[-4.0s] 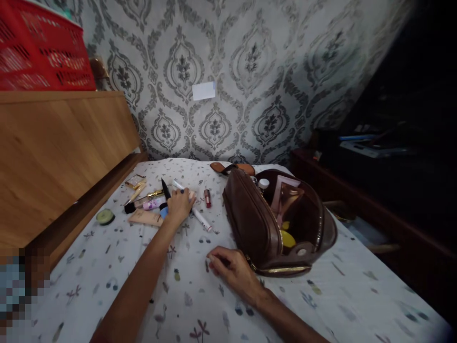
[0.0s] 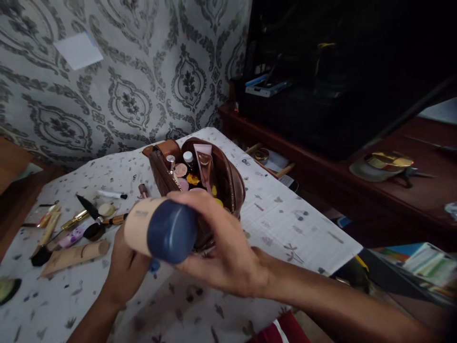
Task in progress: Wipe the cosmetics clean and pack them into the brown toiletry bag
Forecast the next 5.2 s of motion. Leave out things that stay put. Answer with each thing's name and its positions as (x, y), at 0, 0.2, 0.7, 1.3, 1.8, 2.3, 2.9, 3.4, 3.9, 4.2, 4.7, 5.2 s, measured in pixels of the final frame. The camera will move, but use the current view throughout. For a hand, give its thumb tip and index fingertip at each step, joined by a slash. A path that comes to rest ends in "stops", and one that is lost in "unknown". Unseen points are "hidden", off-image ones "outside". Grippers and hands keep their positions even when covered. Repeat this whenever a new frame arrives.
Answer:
beige bottle with dark blue cap: (161, 229) (186, 192) (195, 195) hidden hidden (192, 193) (190, 193) (188, 188) (177, 167) (174, 166) (170, 164) (168, 164)
light blue cloth: hidden (154, 217) (159, 240) (161, 238) (161, 240) (161, 239) (161, 239) (161, 238) (162, 241) (163, 238) (120, 158) (145, 174)
right hand: (161, 256)/(166, 201) (180, 216)/(191, 168) (195, 207)/(190, 187) (197, 225)/(189, 212) (199, 224)/(195, 216) (198, 203)/(192, 193) (198, 199)/(190, 190) (197, 195)/(187, 180) (186, 174)/(178, 163) (183, 173)/(175, 163) (183, 169)/(176, 166) (180, 168)/(175, 165)

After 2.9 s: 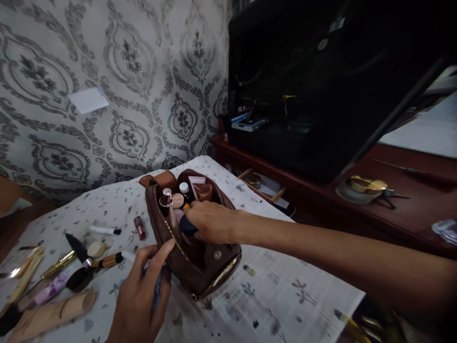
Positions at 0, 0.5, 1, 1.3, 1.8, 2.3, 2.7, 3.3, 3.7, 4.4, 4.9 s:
beige bottle with dark blue cap: (187, 225) (184, 219) (173, 198) (170, 196) (166, 194) (164, 194) (166, 192) (165, 191) (168, 192) (172, 193) (172, 193)
light blue cloth: (156, 288) (157, 286) (158, 290) (158, 287) (117, 194) (141, 209) (143, 210) (143, 211) (142, 212) (140, 275) (149, 290)
left hand: (161, 270)/(172, 242) (161, 271)/(172, 242) (161, 272)/(172, 241) (162, 273)/(173, 242) (157, 176)/(161, 171) (158, 187)/(163, 187) (161, 187)/(163, 189) (160, 188)/(163, 190) (159, 185)/(164, 185) (139, 251)/(143, 243) (148, 272)/(156, 266)
right hand: (196, 234)/(187, 224) (194, 229)/(183, 213) (182, 207)/(175, 195) (179, 206)/(171, 195) (179, 201)/(173, 197) (176, 199)/(171, 196) (176, 201)/(171, 201) (175, 202)/(167, 195) unknown

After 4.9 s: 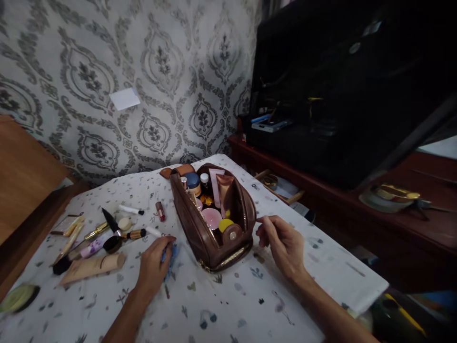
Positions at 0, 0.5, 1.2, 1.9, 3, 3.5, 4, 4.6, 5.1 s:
light blue cloth: (170, 259) (171, 253) (156, 255) (158, 254) (130, 263) (136, 275) (149, 274) (149, 274) (137, 277)
small gold and black bottle: (134, 234) (134, 234) (134, 234) (134, 234) (140, 233) (149, 245) (158, 245) (153, 252) (157, 257)
left hand: (170, 244)/(175, 242) (169, 247)/(176, 244) (154, 244)/(158, 234) (153, 246)/(158, 235) (133, 240)/(141, 230) (148, 250)/(151, 238) (159, 254)/(157, 242) (151, 247)/(149, 243) (140, 241)/(143, 255)
right hand: (263, 218)/(257, 227) (239, 264)/(229, 265) (160, 254)/(155, 256) (165, 257)/(155, 246) (165, 259)/(157, 249) (163, 262)/(154, 238) (161, 250)/(158, 237) (154, 263)/(155, 254) (153, 261)/(153, 257)

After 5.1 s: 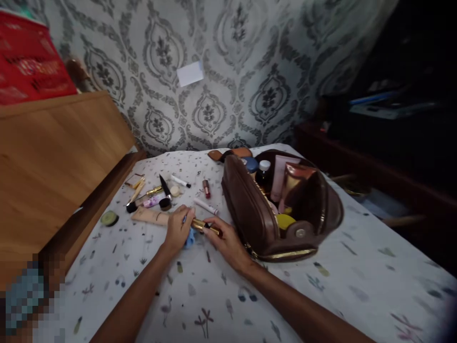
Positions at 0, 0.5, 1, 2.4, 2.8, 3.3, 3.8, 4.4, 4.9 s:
small gold and black bottle: (205, 227) (203, 231) (207, 223) (201, 231) (196, 232) (205, 227) (206, 226) (204, 222) (203, 217)
left hand: (194, 208)/(194, 221) (192, 207)/(193, 225) (202, 213)/(202, 224) (195, 212)/(199, 223) (197, 213)/(197, 226) (196, 213)/(196, 228) (196, 215)/(196, 224) (196, 215)/(197, 217) (197, 212)/(196, 211)
right hand: (204, 229)/(202, 226) (202, 229)/(199, 226) (206, 225)/(205, 221) (205, 238)/(200, 230) (204, 243)/(198, 236) (209, 230)/(206, 223) (209, 225)/(207, 222) (211, 229)/(209, 220) (212, 234)/(209, 214)

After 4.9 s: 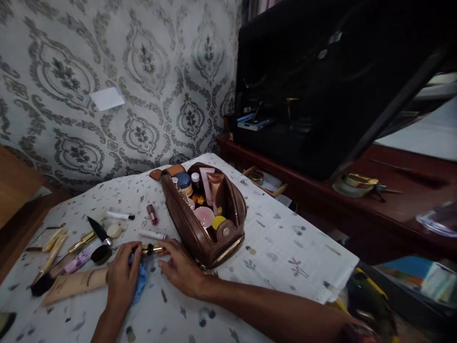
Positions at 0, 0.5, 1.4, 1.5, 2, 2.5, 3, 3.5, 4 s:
light blue cloth: (139, 278) (137, 278) (50, 262) (51, 261) (44, 260) (92, 298) (116, 318) (122, 295) (134, 272)
small gold and black bottle: (150, 250) (151, 249) (151, 248) (151, 247) (149, 239) stops
glittery silver and gold compact: (45, 239) (45, 239) (51, 235) (54, 234) (42, 235) (120, 271) (144, 284) stops
left hand: (140, 249)/(141, 246) (135, 244)/(137, 242) (54, 235)/(42, 233) (57, 236)/(45, 233) (53, 231)/(37, 233) (113, 287)/(115, 258) (119, 319)/(122, 282) (113, 300)/(123, 278) (120, 278)/(132, 269)
right hand: (161, 265)/(154, 244) (161, 266)/(152, 253) (159, 264)/(151, 259) (158, 263)/(149, 258) (153, 261)/(139, 261) (144, 302)/(140, 251) (146, 308)/(139, 255) (149, 300)/(141, 250) (151, 299)/(144, 248)

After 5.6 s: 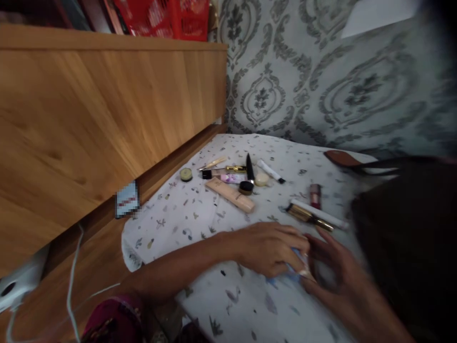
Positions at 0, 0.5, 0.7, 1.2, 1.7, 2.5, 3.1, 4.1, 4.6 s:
light blue cloth: (291, 267) (267, 236) (268, 236) (281, 238) (317, 254) (289, 234) (298, 236) (298, 246) (301, 249)
glittery silver and gold compact: hidden (289, 250) (291, 251) (308, 255) (317, 270) (309, 261) (327, 256) (345, 264) (337, 265)
left hand: (282, 257)/(288, 275) (263, 221)/(266, 233) (263, 223)/(269, 232) (275, 225)/(285, 235) (300, 246)/(334, 252) (276, 224)/(291, 231) (294, 235)/(312, 225) (307, 242)/(313, 236) (307, 244)/(325, 237)

